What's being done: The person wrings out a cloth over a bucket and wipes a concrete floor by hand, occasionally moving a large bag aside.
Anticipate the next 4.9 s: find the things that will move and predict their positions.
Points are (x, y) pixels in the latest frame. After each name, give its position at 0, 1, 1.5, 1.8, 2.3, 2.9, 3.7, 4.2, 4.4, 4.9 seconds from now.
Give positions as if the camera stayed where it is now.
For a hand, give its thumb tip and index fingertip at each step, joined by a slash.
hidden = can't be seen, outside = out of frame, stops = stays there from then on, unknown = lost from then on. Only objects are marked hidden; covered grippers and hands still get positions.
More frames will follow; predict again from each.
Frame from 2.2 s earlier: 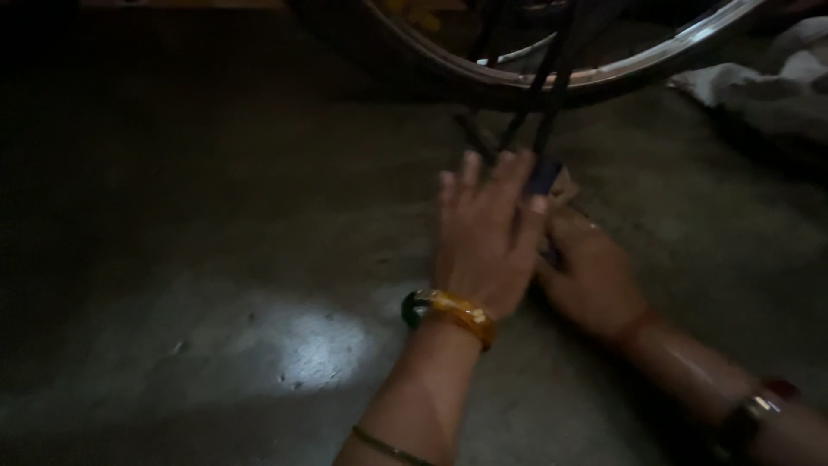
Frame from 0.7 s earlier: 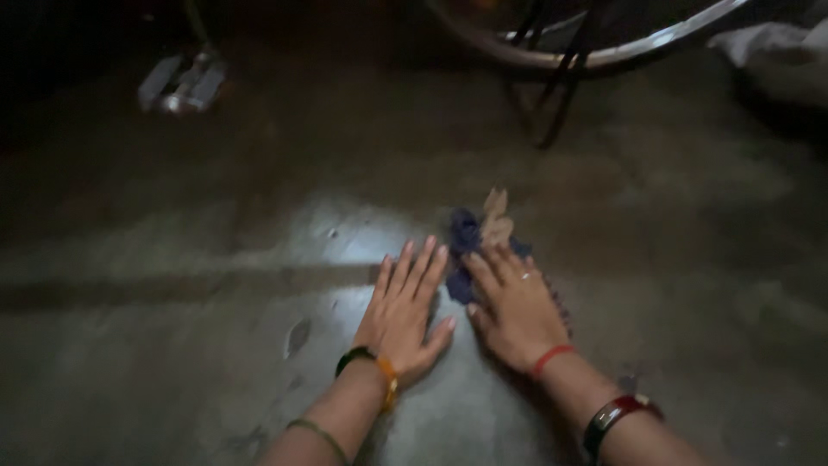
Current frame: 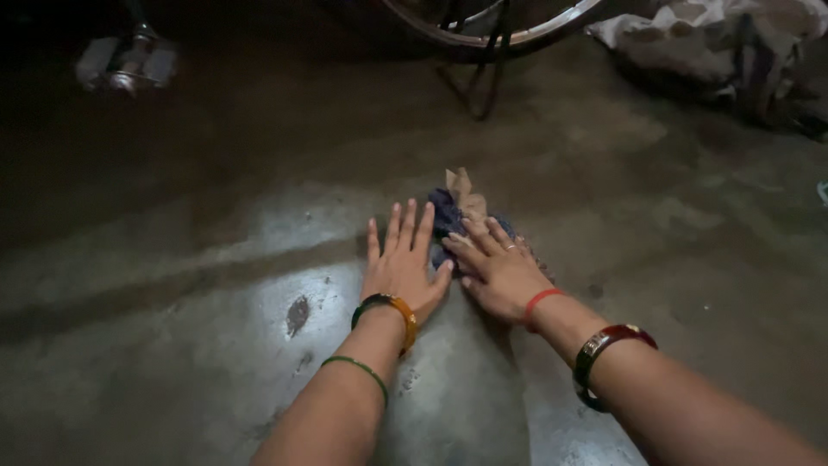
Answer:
blue and purple patterned cloth: (472, 233) (460, 210) (427, 200) (464, 229) (439, 195) (423, 175) (420, 240) (386, 179) (384, 168) (396, 196)
left hand: (448, 265)/(426, 202) (451, 257)/(434, 217) (353, 200)/(348, 184) (422, 208)/(409, 168) (431, 203)/(421, 172) (413, 185)/(402, 158) (406, 258)/(392, 219) (370, 184)/(360, 156) (368, 179)/(357, 150) (388, 207)/(372, 174)
right hand: (462, 282)/(448, 239) (447, 221)/(433, 199) (495, 160)/(485, 125) (487, 219)/(487, 182) (435, 208)/(433, 179) (418, 191)/(416, 162) (416, 260)/(406, 220) (379, 187)/(373, 157) (378, 181)/(373, 152) (398, 211)/(390, 177)

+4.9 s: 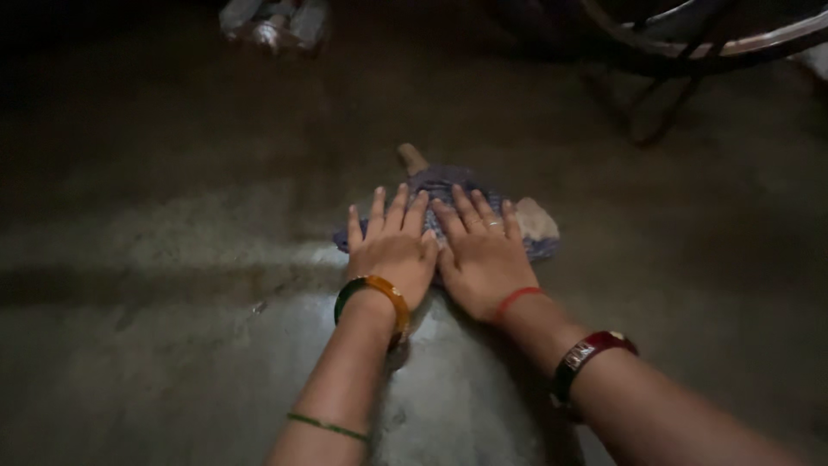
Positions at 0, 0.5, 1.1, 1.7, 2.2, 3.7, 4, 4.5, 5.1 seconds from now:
blue and purple patterned cloth: (445, 223) (450, 212) (439, 195) (538, 172) (422, 228) (551, 148) (428, 180) (403, 188) (312, 130)
left hand: (432, 234)/(421, 189) (417, 216)/(392, 171) (380, 175)/(371, 156) (378, 169)/(354, 148) (360, 169)/(344, 143) (392, 177)/(373, 143) (379, 171)/(352, 135) (435, 199)/(432, 161) (337, 135)/(329, 113)
right hand: (443, 243)/(443, 197) (440, 236)/(438, 187) (408, 205)/(447, 165) (504, 175)/(537, 130) (401, 259)/(403, 203) (510, 149)/(537, 112) (401, 199)/(403, 142) (412, 251)/(470, 155) (412, 244)/(455, 157)

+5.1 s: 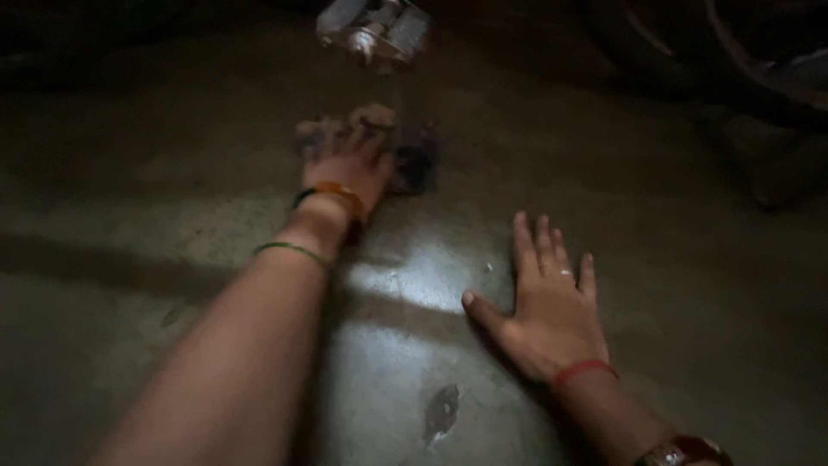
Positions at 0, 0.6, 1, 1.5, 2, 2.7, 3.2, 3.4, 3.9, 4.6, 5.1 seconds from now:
blue and purple patterned cloth: (366, 153) (338, 204) (228, 177) (384, 249) (384, 258) (409, 268) (417, 283) (448, 279) (401, 258) (399, 249) (441, 248)
left hand: (392, 162)/(385, 137) (379, 217)/(356, 180) (266, 184)/(242, 157) (405, 273)/(386, 213) (381, 267)/(353, 204) (367, 238)/(354, 194) (367, 240)/(344, 188) (357, 231)/(336, 183) (362, 234)/(330, 182) (369, 237)/(336, 182) (372, 229)/(345, 181)
right hand: (462, 299)/(522, 210) (472, 300)/(518, 213) (469, 296)/(516, 213) (466, 273)/(512, 201) (471, 280)/(501, 209) (426, 323)/(457, 269) (390, 333)/(399, 267) (419, 304)/(430, 245) (355, 296)/(362, 231) (362, 270)/(368, 208) (401, 251)/(416, 205)

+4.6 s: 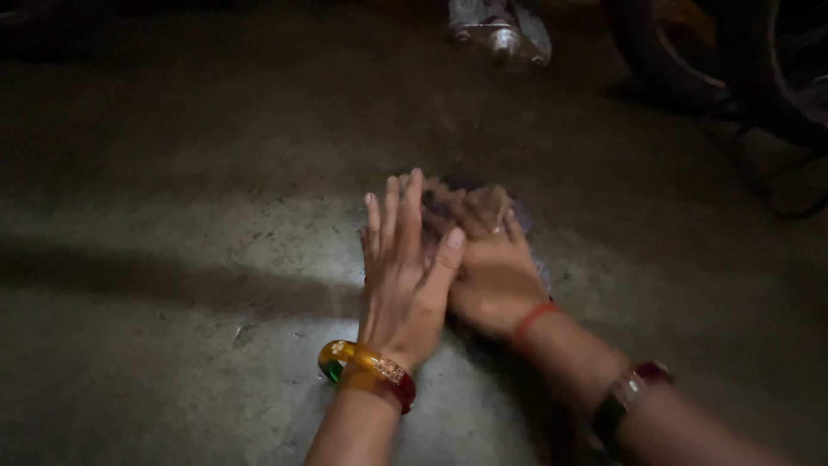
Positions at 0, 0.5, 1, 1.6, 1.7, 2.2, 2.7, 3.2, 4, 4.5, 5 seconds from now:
blue and purple patterned cloth: (466, 246) (510, 247) (443, 258) (441, 253) (440, 246) (383, 151) (277, 193) (380, 248) (437, 282) (627, 386) (804, 433)
left hand: (459, 233)/(413, 170) (463, 224)/(421, 169) (441, 223)/(423, 178) (489, 263)/(485, 220) (486, 253)/(477, 213) (407, 148)/(396, 112) (308, 193)/(282, 150) (427, 272)/(408, 212) (485, 318)/(465, 251) (661, 366)/(646, 343) (755, 343)/(694, 246)
right hand: (427, 267)/(432, 200) (467, 248)/(481, 199) (440, 301)/(467, 226) (507, 272)/(528, 221) (505, 270)/(532, 220) (490, 285)/(530, 218) (467, 271)/(510, 220) (443, 258)/(487, 212) (510, 384)/(511, 316) (695, 406)/(700, 371) outside

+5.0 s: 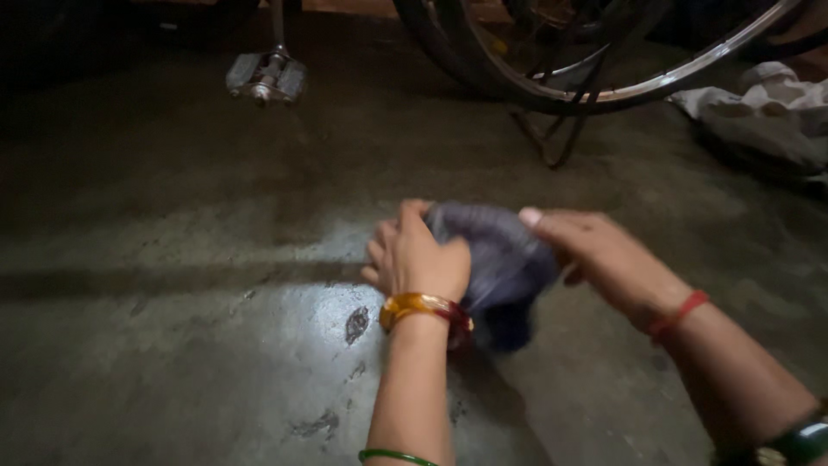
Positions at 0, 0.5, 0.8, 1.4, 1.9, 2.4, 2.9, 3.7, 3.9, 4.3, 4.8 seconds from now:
blue and purple patterned cloth: (489, 269) (460, 263) (450, 265) (501, 260) (415, 289) (577, 241) (480, 277) (488, 262) (461, 235) (350, 240) (299, 240)
left hand: (456, 237)/(430, 201) (492, 254)/(454, 223) (483, 255)/(453, 226) (477, 258)/(449, 227) (481, 260)/(447, 235) (486, 255)/(452, 230) (495, 258)/(460, 232) (506, 263)/(500, 234) (480, 232)/(475, 206) (362, 227)/(353, 203) (311, 229)/(299, 203)
right hand: (531, 222)/(532, 249) (431, 287)/(435, 247) (413, 293)/(416, 243) (481, 284)/(482, 245) (426, 297)/(419, 265) (540, 252)/(574, 227) (472, 311)/(499, 268) (518, 280)/(542, 246) (517, 278)/(538, 243) (509, 285)/(517, 253) (375, 299)/(378, 242)

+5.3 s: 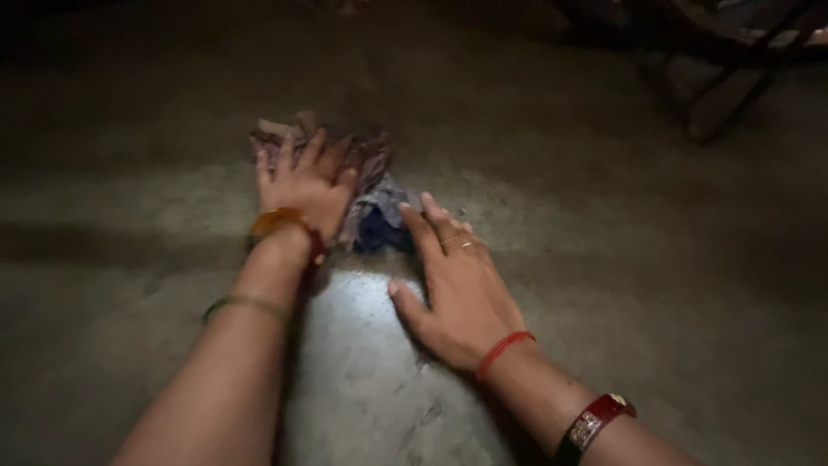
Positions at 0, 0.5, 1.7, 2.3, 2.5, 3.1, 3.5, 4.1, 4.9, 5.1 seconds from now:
blue and purple patterned cloth: (334, 181) (430, 255) (383, 182) (266, 139) (231, 185) (180, 183) (140, 198) (300, 252) (388, 170) (329, 150)
left hand: (349, 173)/(345, 138) (371, 153)/(368, 104) (413, 173)/(414, 152) (291, 114)/(273, 91) (251, 165)/(225, 133) (218, 159)/(184, 136) (170, 177)/(134, 156) (332, 222)/(274, 170) (225, 204)/(198, 170) (210, 203)/(173, 169)
right hand: (389, 290)/(405, 210) (424, 238)/(425, 159) (420, 175)/(457, 122) (416, 181)/(439, 126) (403, 197)/(416, 146) (363, 221)/(367, 161) (383, 213)/(390, 155) (374, 188)/(377, 135) (398, 185)/(378, 145) (319, 174)/(311, 128)

